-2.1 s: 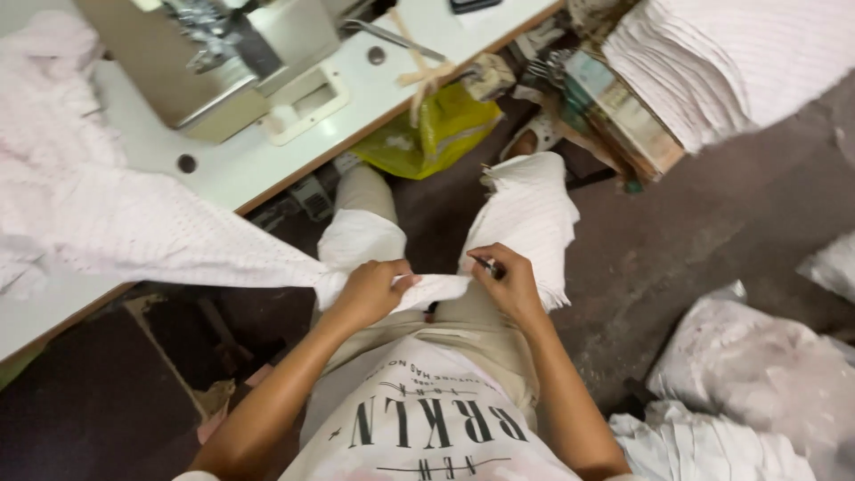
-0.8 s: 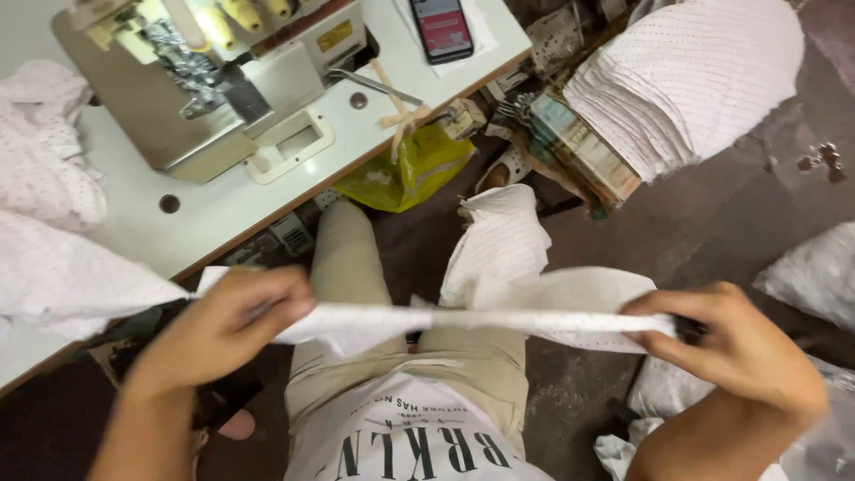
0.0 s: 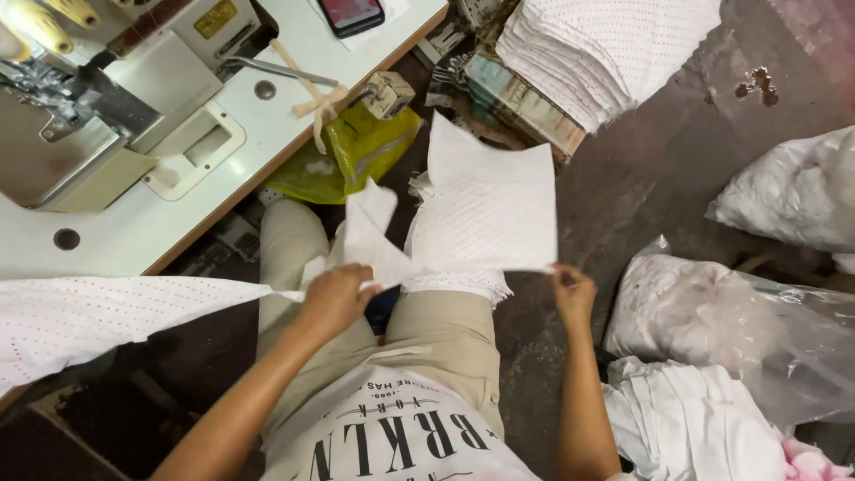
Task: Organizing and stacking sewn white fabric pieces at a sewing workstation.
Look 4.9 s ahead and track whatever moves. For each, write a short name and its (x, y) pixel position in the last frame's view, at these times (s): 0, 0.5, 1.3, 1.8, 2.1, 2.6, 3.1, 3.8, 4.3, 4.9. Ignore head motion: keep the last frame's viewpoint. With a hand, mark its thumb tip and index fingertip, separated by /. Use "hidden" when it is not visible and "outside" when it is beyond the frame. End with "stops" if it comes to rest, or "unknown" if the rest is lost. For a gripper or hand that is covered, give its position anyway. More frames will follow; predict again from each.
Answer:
small dark thread snips: (566, 279) (425, 284) (671, 241) (532, 277) (423, 281) (417, 291) (693, 377) (608, 249) (497, 283) (396, 328)
white dotted fabric piece: (488, 207) (445, 252) (445, 252) hidden hidden hidden hidden hidden hidden hidden
white dotted fabric piece: (363, 243) (358, 299) (541, 192) (446, 231) (446, 231) (446, 231) (446, 231) (446, 231) hidden hidden
white dotted fabric piece: (114, 314) (114, 314) (317, 244) (313, 275) (319, 287) (337, 322) (521, 334) (499, 168) (453, 237) (453, 237)
white dotted fabric piece: hidden hidden (79, 306) (79, 306) (79, 306) (47, 346) (294, 427) (353, 198) (329, 268) (262, 346)
left hand: (371, 293)/(370, 288) (368, 324)/(373, 331) (300, 270)/(296, 238) (368, 314)/(352, 287) (360, 315)/(354, 314) (279, 312)/(263, 283) (297, 385)/(258, 408) (342, 257)/(335, 254) (352, 329)/(350, 333) (361, 359)/(364, 363)
right hand: (552, 274)/(558, 269) (410, 282)/(405, 277) (624, 210)/(632, 209) (516, 274)/(525, 274) (416, 281)/(411, 276) (387, 302)/(365, 276) (602, 382)/(584, 348) (585, 230)/(591, 227) (495, 286)/(490, 267) (381, 352)/(362, 330)

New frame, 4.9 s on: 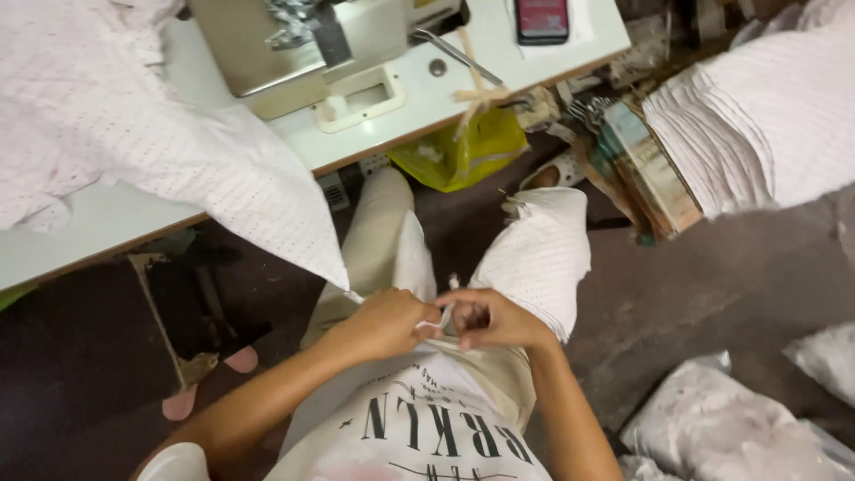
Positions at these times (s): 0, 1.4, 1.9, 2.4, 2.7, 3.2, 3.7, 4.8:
small dark thread snips: (474, 318) (772, 317) (649, 340) (495, 295) (476, 327) (747, 314) (590, 332) (607, 255)
white dotted fabric piece: (414, 274) (639, 334) (619, 226) (551, 254) (551, 254) (551, 254) hidden hidden
white dotted fabric piece: (234, 180) (417, 280) (435, 205) (428, 261) (430, 305) (658, 285) (555, 266) (555, 266)
white dotted fabric piece: hidden (281, 163) (281, 163) (281, 163) (281, 163) (442, 220) (385, 266) (522, 213)
left hand: (431, 332)/(430, 338) (440, 219)/(450, 211) (421, 262)/(427, 259) (434, 312)/(435, 313) (432, 326)/(433, 314) (430, 209)/(433, 204) (427, 275)/(423, 277) (362, 218)/(352, 226)
right hand: (452, 334)/(442, 307) (752, 307)/(751, 299) (622, 321)/(632, 309) (484, 291)/(481, 282) (450, 349)/(449, 340) (715, 273)/(731, 273) (580, 319)/(585, 319) (571, 253)/(583, 207)

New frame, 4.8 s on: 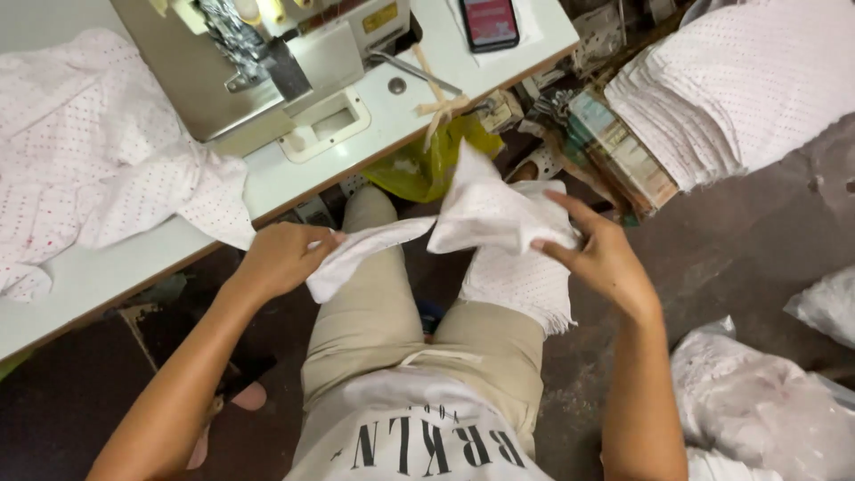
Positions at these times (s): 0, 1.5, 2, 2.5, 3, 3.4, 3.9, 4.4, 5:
small dark thread snips: (583, 243) (494, 285) (582, 299) (690, 317) (530, 296) (482, 355) (761, 298) (592, 312) (474, 354)
white dotted fabric piece: (494, 214) (536, 242) (536, 242) (536, 242) hidden hidden hidden hidden hidden
white dotted fabric piece: (358, 251) (411, 266) (537, 359) (602, 205) (534, 244) (534, 244) (534, 244) hidden hidden
white dotted fabric piece: hidden (309, 235) (353, 324) (426, 207) (394, 260) (415, 318) (695, 232) (531, 251) (531, 251)
white dotted fabric piece: hidden hidden hidden (325, 207) (325, 207) (325, 207) (474, 216) (409, 247) (418, 325)
left hand: (340, 241)/(333, 250) (426, 324)/(424, 326) (346, 316)/(352, 316) (381, 252)/(399, 246) (406, 320)/(417, 315) (425, 366)/(437, 366) (335, 209)/(373, 195) (384, 309)/(396, 305) (421, 367)/(425, 368)
right hand: (548, 246)/(553, 199) (490, 282)/(486, 270) (603, 404)/(597, 397) (664, 292)/(675, 283) (514, 292)/(518, 279) (471, 387)/(451, 369) (735, 270)/(743, 270) (578, 304)/(586, 300) (454, 385)/(448, 379)

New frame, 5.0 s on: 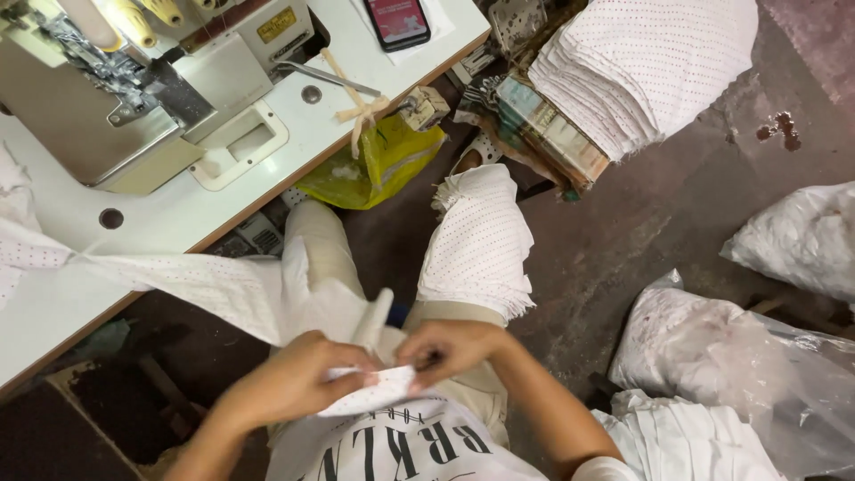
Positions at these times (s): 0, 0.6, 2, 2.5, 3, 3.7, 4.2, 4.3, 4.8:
small dark thread snips: (430, 358) (639, 284) (678, 268) (736, 298) (626, 274) (442, 290) (608, 235) (660, 244) (547, 304)
white dotted fabric piece: (354, 347) (538, 204) (462, 273) (462, 273) (462, 273) hidden hidden hidden hidden
white dotted fabric piece: (214, 287) (368, 246) (562, 206) (571, 325) (524, 171) (477, 236) (477, 236) (477, 236) hidden
white dotted fabric piece: hidden (101, 258) (365, 267) (356, 316) (379, 224) (369, 287) (487, 293) (537, 267) (489, 224)
white dotted fabric piece: hidden hidden hidden hidden (209, 253) (209, 253) (301, 298) (314, 283) (347, 250)
left hand: (375, 383)/(381, 382) (346, 276)/(353, 271) (353, 270)/(339, 247) (303, 275)/(306, 271) (360, 260)/(362, 255) (388, 332)/(389, 340) (264, 247)/(272, 246) (277, 222)/(292, 217) (361, 307)/(362, 308)
right hand: (413, 393)/(408, 388) (604, 264)/(619, 251) (630, 243)/(641, 248) (697, 292)/(703, 288) (598, 254)/(605, 254) (426, 295)/(419, 284) (581, 226)/(586, 233) (632, 209)/(637, 217) (539, 297)/(544, 293)

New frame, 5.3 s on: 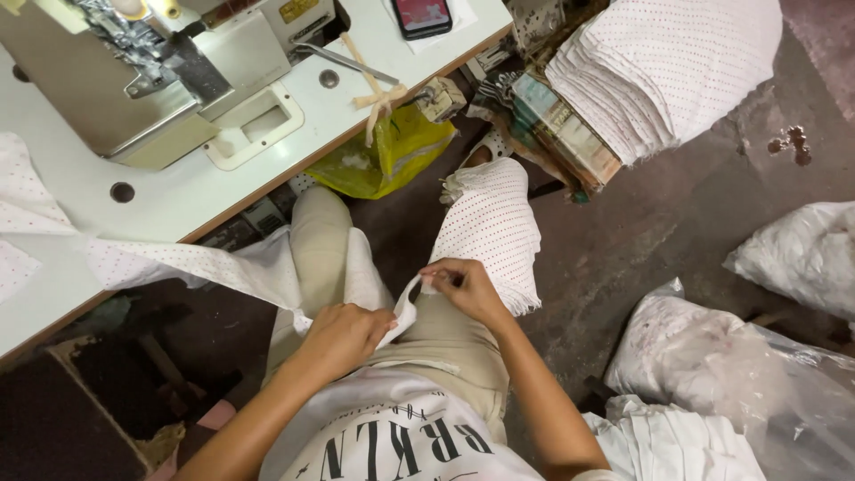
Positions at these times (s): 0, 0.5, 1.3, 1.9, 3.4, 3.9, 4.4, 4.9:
small dark thread snips: (454, 278) (623, 239) (496, 281) (479, 267) (552, 289) (441, 343) (690, 273) (555, 289)
white dotted fabric piece: (374, 287) (503, 282) (482, 231) (482, 231) hidden hidden hidden hidden
white dotted fabric piece: (207, 267) (299, 270) (363, 248) (360, 281) (503, 242) (503, 242) (503, 242) hidden
white dotted fabric piece: hidden (149, 260) (149, 260) (149, 260) (352, 246) (373, 318) (588, 202) (493, 233)
white dotted fabric piece: hidden hidden hidden hidden (246, 262) (246, 262) (397, 221) (340, 252)
left hand: (387, 325)/(393, 327) (281, 228)/(281, 226) (391, 310)/(387, 314) (383, 307)/(375, 324) (387, 304)/(383, 311) (392, 352)/(398, 351) (328, 229)/(334, 220) (381, 306)/(381, 303)
right hand: (428, 291)/(418, 274) (591, 222)/(593, 216) (481, 279)/(485, 264) (464, 272)/(457, 256) (538, 284)/(543, 279) (427, 368)/(418, 358) (666, 244)/(666, 225) (539, 287)/(548, 279)

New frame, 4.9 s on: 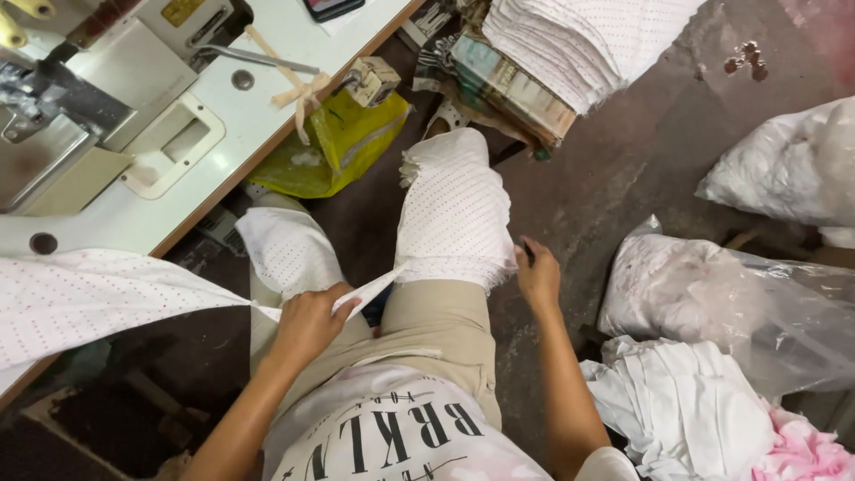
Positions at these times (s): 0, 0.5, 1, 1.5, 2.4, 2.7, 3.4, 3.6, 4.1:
small dark thread snips: (528, 251) (389, 307) (616, 260) (639, 176) (445, 257) (420, 306) (648, 217) (569, 243) (417, 264)
white dotted fabric piece: (294, 257) (292, 287) (484, 263) (510, 252) (444, 204) (444, 204) (444, 204) (444, 204) hidden
white dotted fabric piece: (107, 294) (107, 294) (303, 363) (308, 290) (334, 276) (347, 297) (504, 127) (488, 147) (444, 205)
white dotted fabric piece: hidden hidden (183, 310) (183, 310) (183, 310) (183, 310) (326, 206) (311, 217) (325, 271)
left hand: (351, 303)/(352, 300) (362, 326)/(361, 320) (352, 324)/(346, 313) (275, 250)/(277, 243) (365, 304)/(367, 299) (372, 328)/(382, 325) (297, 228)/(302, 220) (333, 267)/(334, 264) (363, 314)/(366, 320)
right hand: (511, 252)/(520, 242) (392, 323)/(375, 301) (563, 276)/(590, 265) (604, 176)/(615, 177) (434, 256)/(430, 243) (403, 326)/(409, 312) (607, 192)/(608, 183) (540, 233)/(543, 226) (407, 266)/(401, 257)

